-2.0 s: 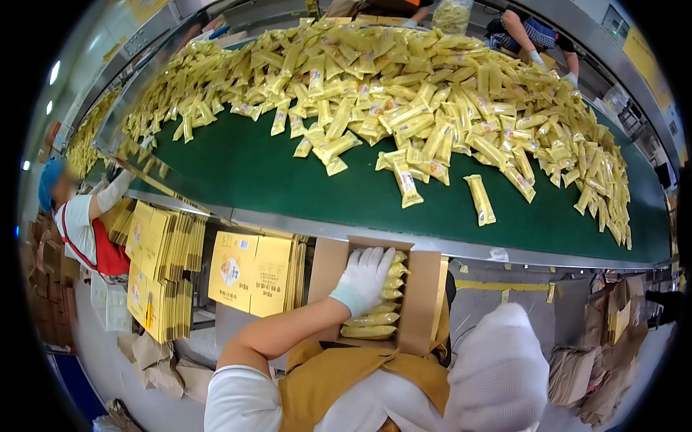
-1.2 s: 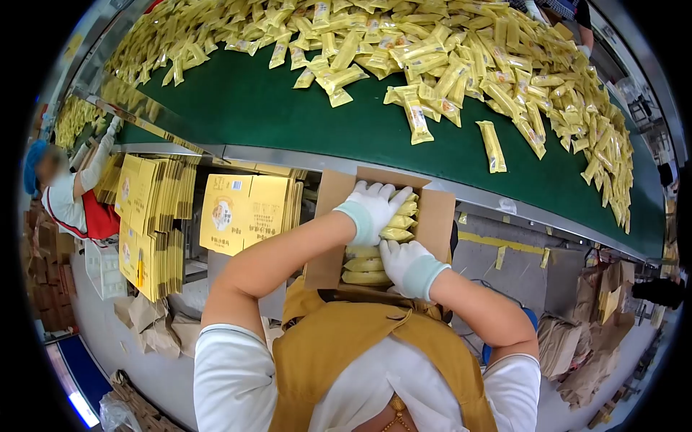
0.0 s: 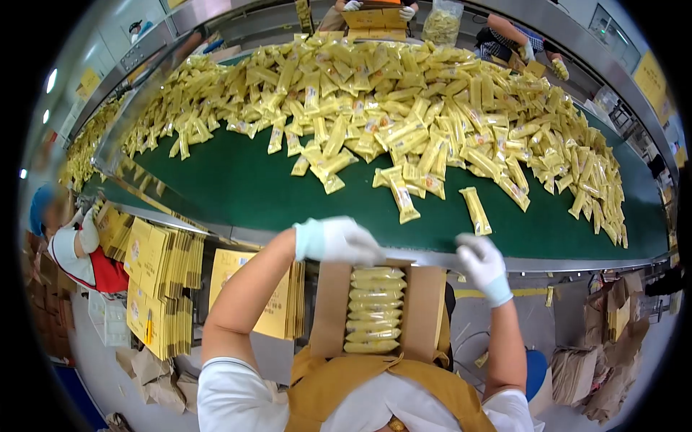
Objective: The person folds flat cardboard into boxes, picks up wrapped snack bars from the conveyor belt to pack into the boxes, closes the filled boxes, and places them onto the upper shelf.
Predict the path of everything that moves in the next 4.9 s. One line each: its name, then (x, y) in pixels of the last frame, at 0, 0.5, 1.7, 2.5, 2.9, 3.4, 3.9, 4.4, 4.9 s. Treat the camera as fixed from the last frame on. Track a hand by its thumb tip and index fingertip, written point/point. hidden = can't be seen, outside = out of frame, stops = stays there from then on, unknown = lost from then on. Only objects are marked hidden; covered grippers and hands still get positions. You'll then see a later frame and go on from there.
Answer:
handful of yellow snack bars: (333, 167) (350, 170) (360, 195) (359, 217) (357, 221) (372, 243) (384, 311) (387, 323) hidden
handful of yellow snack bars: (405, 186) (402, 186) (424, 205) (424, 231) (427, 233) (366, 336) (369, 348) (385, 347) hidden
left hand: (369, 260)/(375, 254) (351, 189)/(346, 167) (356, 210)/(348, 196) (356, 236)/(352, 203) (348, 240)/(350, 204) (366, 273)/(359, 213) (380, 323)/(392, 297) (386, 349)/(390, 304) (309, 299)/(306, 280)
right hand: (457, 257)/(460, 241) (405, 193)/(418, 178) (427, 222)/(431, 199) (420, 254)/(435, 215) (430, 255)/(438, 212) (376, 340)/(361, 317) (384, 347)/(381, 336) (390, 267)/(401, 258) (449, 276)/(449, 269)

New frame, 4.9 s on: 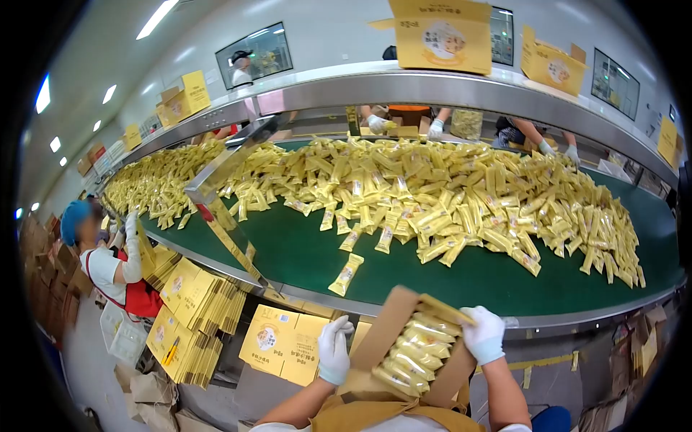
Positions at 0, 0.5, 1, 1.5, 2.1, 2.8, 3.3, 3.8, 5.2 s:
open yellow carton of snack bars: (415, 351) (423, 281) (361, 55) hidden hidden hidden hidden hidden hidden
stack of flat yellow cartons: (362, 340) (362, 340) (362, 340) (362, 340) (401, 358) (396, 361) (380, 356) (378, 358) (401, 358)
left hand: (349, 338)/(349, 322) (376, 311)/(394, 306) (323, 62)/(318, 63) (364, 133)/(350, 118) (363, 350)/(352, 346) (364, 356)/(351, 344) (355, 353)/(345, 345) (348, 352)/(338, 343) (268, 353)/(277, 352)
right hand: (464, 320)/(464, 314) (478, 283)/(478, 281) (405, 59)/(411, 34) (410, 116)/(410, 101) (464, 346)/(458, 353) (466, 346)/(462, 350) (457, 342)/(455, 345) (455, 342)/(453, 345) (440, 353)/(450, 338)

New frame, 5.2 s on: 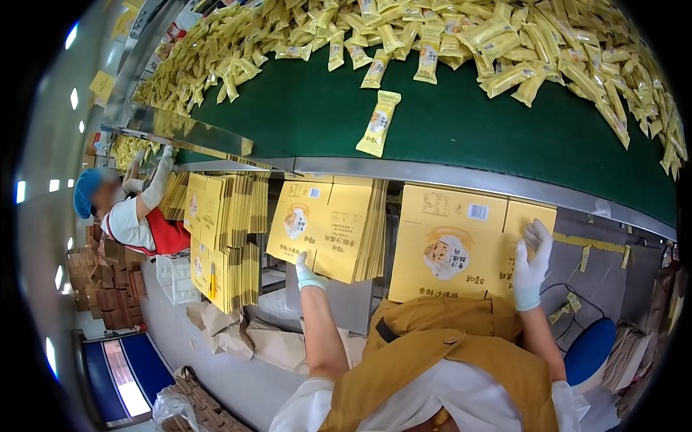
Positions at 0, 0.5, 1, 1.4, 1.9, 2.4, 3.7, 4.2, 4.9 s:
stack of flat yellow cartons: (324, 227) (321, 227) (319, 231) (286, 270) (394, 168) (486, 238) (477, 253) stops
foldable yellow cardboard carton: hidden hidden hidden hidden (402, 171) (494, 246) (479, 269) (475, 262) (479, 254)
left hand: (302, 251)/(314, 244) (300, 248)/(311, 241) (303, 262)/(310, 248) (282, 315)/(291, 289) (410, 304)/(409, 258) (401, 225)/(420, 219) (416, 219)/(435, 220) (424, 226)/(423, 223) (430, 190)/(428, 188)
right hand: (523, 243)/(536, 222) (514, 245)/(523, 225) (514, 247)/(523, 227) (448, 285)/(447, 252) (543, 244)/(542, 200) (569, 234)/(579, 211) (559, 240)/(539, 234) (548, 230)/(540, 231) (554, 215)/(541, 213)

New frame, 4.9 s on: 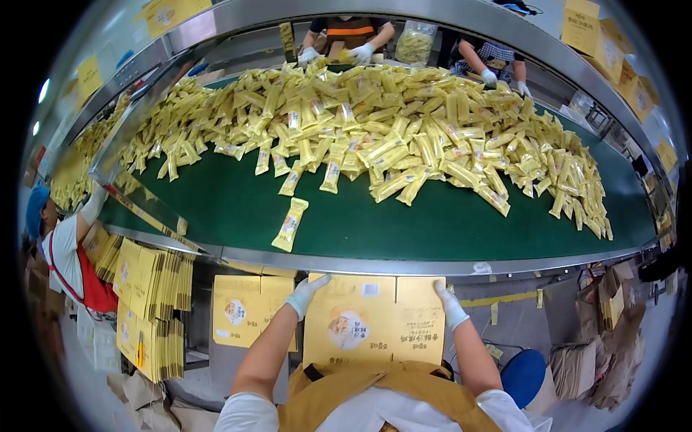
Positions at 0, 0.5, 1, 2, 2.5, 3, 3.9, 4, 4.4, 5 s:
foldable yellow cardboard carton: (375, 322) (373, 322) (379, 317) (388, 317) (534, 282) (506, 194) (497, 191) (496, 186) (448, 160) (453, 185)
heap of yellow snack bars: hidden hidden hidden hidden (505, 164) (491, 158) (494, 150) (481, 144) (399, 147) (358, 187)
left hand: (329, 276)/(329, 275) (330, 278)/(320, 275) (329, 281)/(323, 276) (330, 293)/(316, 265) (411, 273)/(418, 250) (427, 261)/(437, 239) (443, 258)/(452, 237) (448, 254)/(459, 239) (425, 247)/(422, 225) (384, 230)/(336, 210)
right hand: (434, 283)/(426, 284) (435, 283)/(428, 283) (432, 284)/(428, 285) (438, 338)/(433, 322) (557, 311)/(553, 303) (510, 192)/(507, 190) (481, 193)/(486, 185) (478, 195)/(482, 187) (439, 200)/(442, 189) (455, 254)/(456, 241)

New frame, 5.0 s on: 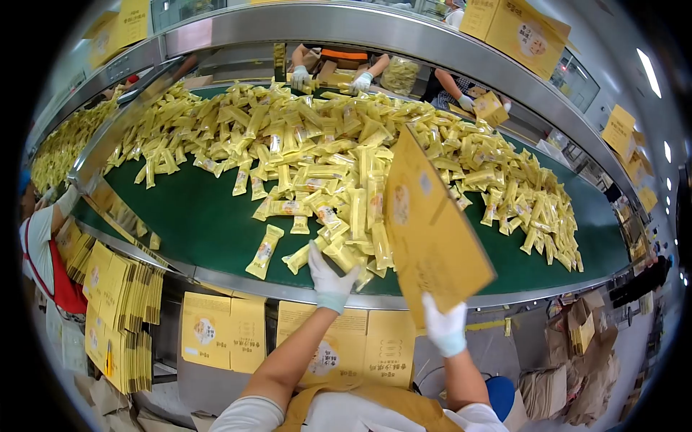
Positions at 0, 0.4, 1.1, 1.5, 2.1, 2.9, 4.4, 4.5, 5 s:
foldable yellow cardboard carton: (430, 229) (488, 238) (403, 225) (468, 261) (464, 260) (387, 335) (369, 356) (368, 353) (377, 358)
left hand: (358, 266)/(312, 242) (396, 292)/(402, 269) (344, 272)/(354, 252) (374, 342)/(379, 314) (387, 361)/(391, 332) (310, 361)/(324, 342) (356, 388)/(337, 377) (358, 386)/(353, 372) (375, 386)/(390, 346)
right hand: (428, 295)/(429, 283) (477, 284)/(481, 276) (417, 299)/(420, 275) (472, 316)/(476, 305) (470, 330)/(479, 316) (448, 330)/(451, 307) (385, 382)/(401, 365) (383, 399)/(388, 374) (402, 362)/(431, 318)

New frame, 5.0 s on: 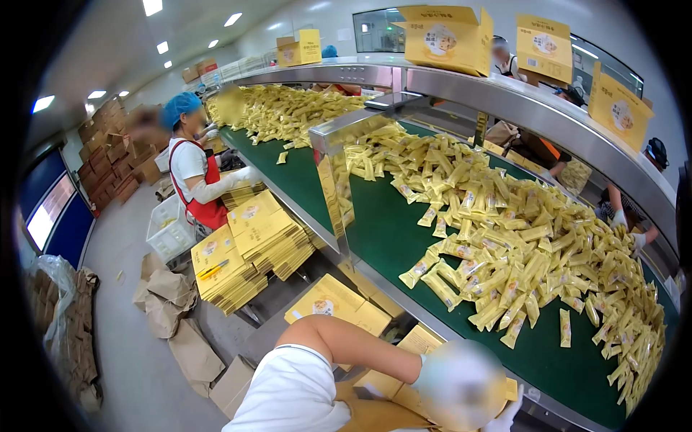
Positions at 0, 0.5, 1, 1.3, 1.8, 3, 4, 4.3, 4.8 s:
foldable yellow cardboard carton: (470, 391) (479, 380) (461, 390) (450, 388) stops
left hand: (455, 410)/(489, 384) (467, 395)/(504, 341) (435, 374)/(430, 378) (447, 358)/(441, 356) (425, 356)/(428, 355) (472, 329)/(490, 309) (475, 333)/(487, 312) (475, 333)/(487, 312) (473, 338)/(492, 309)
right hand: (480, 408)/(522, 384) (529, 401)/(528, 390) (487, 405)/(524, 379) (464, 397)/(507, 371) (486, 404)/(515, 390) (517, 343)/(530, 321) (517, 345)/(532, 329) (517, 346)/(533, 328) (502, 345)/(513, 325)

